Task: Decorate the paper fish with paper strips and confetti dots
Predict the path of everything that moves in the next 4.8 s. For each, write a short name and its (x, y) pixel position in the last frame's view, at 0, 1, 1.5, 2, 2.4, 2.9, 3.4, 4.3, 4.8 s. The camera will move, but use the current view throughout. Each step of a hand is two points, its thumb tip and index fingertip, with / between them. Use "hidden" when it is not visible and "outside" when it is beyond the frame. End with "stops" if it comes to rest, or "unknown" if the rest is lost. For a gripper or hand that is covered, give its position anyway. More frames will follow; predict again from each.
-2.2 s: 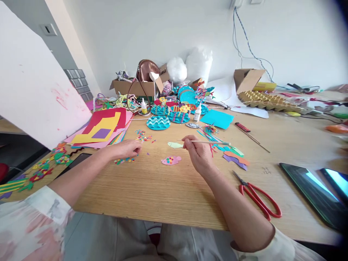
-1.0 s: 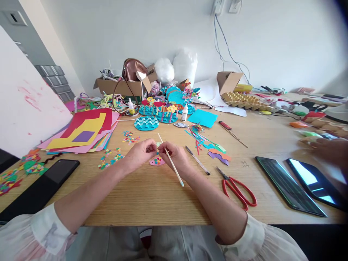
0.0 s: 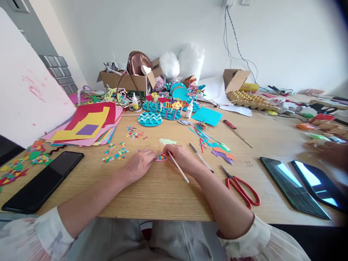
thin wooden stick: (176, 163) (174, 165) (173, 161) (185, 130) (178, 131) (178, 132) (179, 132) (177, 132) (194, 130)
right hand: (170, 156)/(164, 158) (168, 156)/(163, 157) (168, 155)/(163, 155) (173, 141)/(171, 148) (167, 146)/(168, 152) (168, 145)/(168, 152) (167, 145)/(168, 152) (168, 145)/(169, 153) (179, 136)/(176, 144)

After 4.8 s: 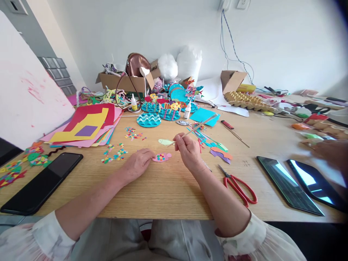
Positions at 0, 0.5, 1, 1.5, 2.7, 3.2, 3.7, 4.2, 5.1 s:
thin wooden stick: (192, 130) (198, 140) (197, 139) (195, 139) (174, 159) (173, 158) (173, 158) (175, 158) (173, 168)
left hand: (150, 157)/(156, 159) (125, 148)/(128, 148) (119, 155)/(123, 156) (119, 156)/(120, 160) (161, 149)/(156, 146) (163, 149)/(161, 148) (164, 149)/(162, 148) (155, 152)/(158, 152) (149, 159)/(155, 162)
right hand: (177, 136)/(174, 144) (176, 137)/(172, 138) (175, 138)/(171, 140) (175, 138)/(171, 141) (164, 150)/(161, 147) (166, 150)/(163, 147) (167, 151)/(163, 148) (171, 150)/(166, 148) (169, 157)/(164, 156)

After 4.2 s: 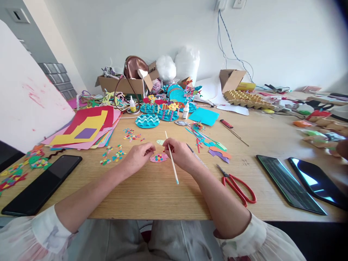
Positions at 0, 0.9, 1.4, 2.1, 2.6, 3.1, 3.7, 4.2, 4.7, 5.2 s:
thin wooden stick: (172, 158) (171, 168) (170, 168) (170, 149) (170, 134) stops
left hand: (153, 153)/(156, 153) (147, 160)/(153, 163) (147, 161)/(153, 163) (147, 160)/(154, 161) (147, 160)/(154, 161) (148, 160)/(154, 161) (148, 160)/(154, 162) (148, 160)/(154, 162) (150, 160)/(156, 162) (151, 161)/(157, 161)
right hand: (168, 151)/(163, 149) (167, 157)/(161, 156) (167, 157)/(162, 157) (168, 144)/(164, 146) (163, 146)/(165, 154) (161, 147)/(164, 154) (164, 146)/(164, 153) stops

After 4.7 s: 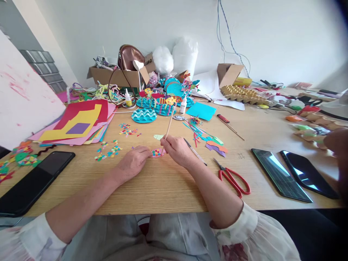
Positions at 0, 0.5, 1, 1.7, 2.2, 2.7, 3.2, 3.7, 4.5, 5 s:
thin wooden stick: (168, 130) (168, 129) (169, 130) (170, 129) (172, 129) (171, 129) (172, 128) (186, 123) (182, 125) (182, 125)
left hand: (147, 155)/(154, 157) (148, 156)/(155, 156) (158, 154)/(163, 156) (160, 154)/(161, 157) (160, 155)/(161, 157) (156, 155)/(160, 158) (146, 154)/(155, 159) (132, 144)/(143, 144) (91, 159)/(95, 160) (91, 154)/(92, 156)
right hand: (161, 140)/(161, 147) (161, 139)/(162, 147) (163, 138)/(163, 147) (163, 138)/(164, 147) (165, 136)/(165, 146) (164, 137)/(165, 147) (164, 136)/(166, 146) (177, 131)/(173, 137) (171, 131)/(170, 139) (171, 131)/(170, 139)

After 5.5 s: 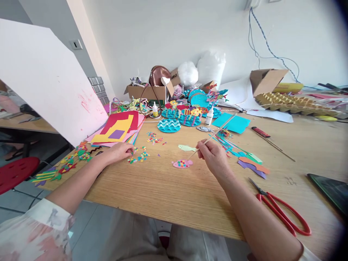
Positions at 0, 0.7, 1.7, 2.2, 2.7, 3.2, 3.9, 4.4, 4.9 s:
thin wooden stick: (211, 137) (213, 136) (211, 137) (211, 137) (203, 159) (207, 158) (204, 159) (196, 166) (197, 173)
green confetti dot: hidden hidden hidden hidden (169, 153) (188, 152) (188, 152) hidden hidden
left hand: (131, 154)/(132, 154) (133, 149)/(134, 151) (132, 147)/(130, 150) (137, 148)/(134, 149) (171, 152)/(168, 153) (190, 153)/(186, 155) (189, 153)/(186, 155) (175, 163)/(177, 166) (172, 164)/(177, 167)
right hand: (199, 143)/(197, 151) (199, 143)/(197, 152) (199, 143)/(197, 152) (198, 143)/(196, 151) (187, 153)/(187, 151) (192, 150)/(190, 149) (189, 153)/(188, 151) (191, 159)/(186, 159) (191, 161)/(186, 162)

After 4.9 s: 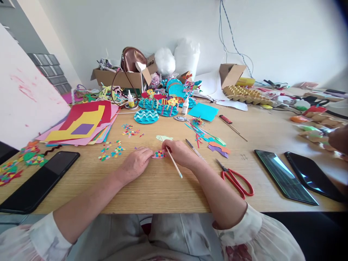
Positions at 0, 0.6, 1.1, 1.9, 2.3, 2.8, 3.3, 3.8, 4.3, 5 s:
thin wooden stick: (173, 161) (172, 161) (172, 162) (176, 152) (175, 130) (174, 130) (174, 129) (177, 129) (187, 126) (186, 125)
left hand: (149, 156)/(154, 159) (149, 156)/(155, 159) (149, 156)/(154, 159) (149, 157)/(155, 159) (149, 157)/(155, 159) (150, 157)/(155, 159) (150, 157)/(155, 159) (149, 157)/(155, 160) (141, 150)/(146, 151) (108, 144)/(109, 146)
right hand: (167, 151)/(162, 152) (168, 151)/(162, 152) (167, 151)/(162, 152) (167, 145)/(164, 146) (165, 139)/(166, 147) (163, 141)/(165, 149) (165, 139)/(165, 147) (167, 137)/(167, 147) (173, 130)/(171, 142) (172, 132)/(172, 145)

